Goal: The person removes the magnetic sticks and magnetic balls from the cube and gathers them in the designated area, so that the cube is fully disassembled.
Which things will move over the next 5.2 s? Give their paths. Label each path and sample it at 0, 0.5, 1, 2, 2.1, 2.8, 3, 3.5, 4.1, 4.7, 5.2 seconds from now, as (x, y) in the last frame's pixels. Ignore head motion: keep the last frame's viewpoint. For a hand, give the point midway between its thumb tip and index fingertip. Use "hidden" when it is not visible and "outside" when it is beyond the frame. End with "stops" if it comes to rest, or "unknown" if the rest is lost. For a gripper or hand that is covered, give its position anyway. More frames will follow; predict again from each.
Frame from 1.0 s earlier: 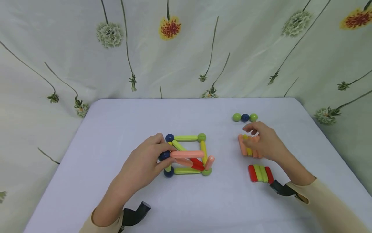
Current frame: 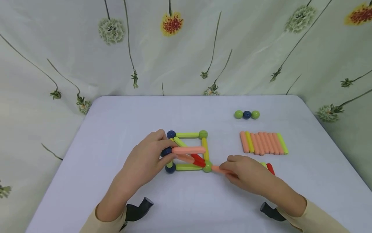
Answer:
long pink magnetic stick: (223, 170) (228, 170) (260, 146) (287, 141) stops
long pink magnetic stick: (189, 150) (189, 150) (189, 150) (189, 150) (189, 150) (189, 150) (189, 150) (187, 154) (190, 175) (240, 152) (288, 137)
left hand: (169, 154) (170, 154) (169, 155) (169, 155) (169, 155) (169, 155) (169, 155) (166, 156) stops
right hand: (215, 174) (221, 172) (254, 149) (279, 141) (279, 141) (243, 145) (228, 146) (184, 158) (185, 177) (236, 154) (283, 138)

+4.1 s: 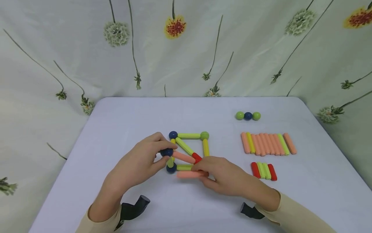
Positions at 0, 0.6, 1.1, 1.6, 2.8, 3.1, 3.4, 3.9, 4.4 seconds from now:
long pink magnetic stick: (192, 174) (241, 151) (289, 138) (293, 142) stops
long pink magnetic stick: (184, 157) (184, 157) (184, 157) (184, 157) (184, 157) (185, 157) (185, 157) (188, 154) (220, 136)
right hand: (188, 176) (237, 154) (284, 139) (288, 144) (209, 153) (175, 157) (172, 159) (178, 158) (209, 131)

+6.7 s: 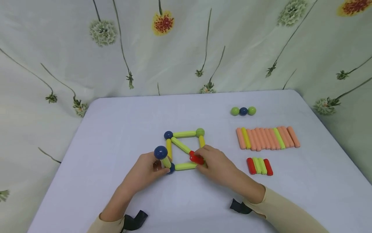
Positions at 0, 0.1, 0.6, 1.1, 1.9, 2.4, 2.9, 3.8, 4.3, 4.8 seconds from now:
short red magnetic stick: (197, 159) (197, 160) (200, 162) (245, 153) (271, 162) (270, 163) stops
dark blue magnetic ball: (160, 153) (160, 153) (160, 153) (160, 153) (160, 153) (160, 153) (160, 153) (182, 135) (227, 115) (258, 104)
right hand: (188, 162) (187, 163) (192, 165) (235, 155) (264, 163) (249, 148) (184, 148) (173, 134) (218, 114) (249, 103)

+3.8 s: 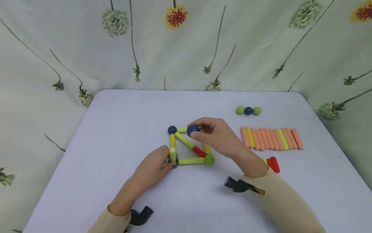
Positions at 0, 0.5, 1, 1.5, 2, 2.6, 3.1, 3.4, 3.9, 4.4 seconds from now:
dark blue magnetic ball: (193, 131) (236, 113) (265, 104) (265, 112) stops
long lime green magnetic stick: (173, 155) (174, 155) (173, 154) (173, 153) (172, 154) (173, 155) (174, 156) (174, 157) (190, 167) (206, 177)
right hand: (182, 129) (225, 112) (256, 103) (259, 112) (258, 110) (238, 105) (174, 146) (164, 161) (186, 172) (202, 177)

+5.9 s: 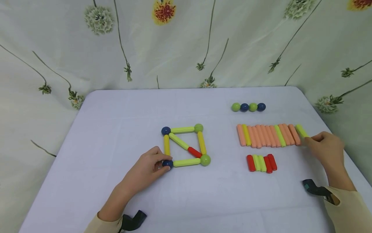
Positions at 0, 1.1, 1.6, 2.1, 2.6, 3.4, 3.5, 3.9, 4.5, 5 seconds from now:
green magnetic ball: (205, 160) (205, 160) (205, 160) (204, 160) (202, 162) (214, 167) (217, 167) (236, 155) (277, 113) (270, 108)
left hand: (163, 165) (164, 166) (174, 162) (179, 165) stops
right hand: (300, 140) (261, 137) (207, 157) (192, 163) (191, 164) (203, 169) (206, 169) (226, 155) (265, 113) (262, 109)

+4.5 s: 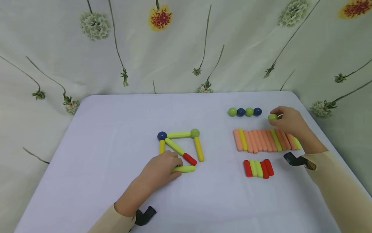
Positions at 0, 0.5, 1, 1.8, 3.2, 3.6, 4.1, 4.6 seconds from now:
green magnetic ball: (273, 118) (266, 112) stops
long yellow magnetic stick: (199, 149) (199, 149) (199, 149) (199, 149) (234, 135) (273, 133) (300, 136) (298, 138)
left hand: (174, 171) (174, 172) (173, 172) (173, 171) (172, 171) (170, 171) (169, 170) (162, 171)
right hand: (261, 118) (258, 113) (257, 111) (217, 126) (225, 132) (264, 129) (293, 134) (289, 134)

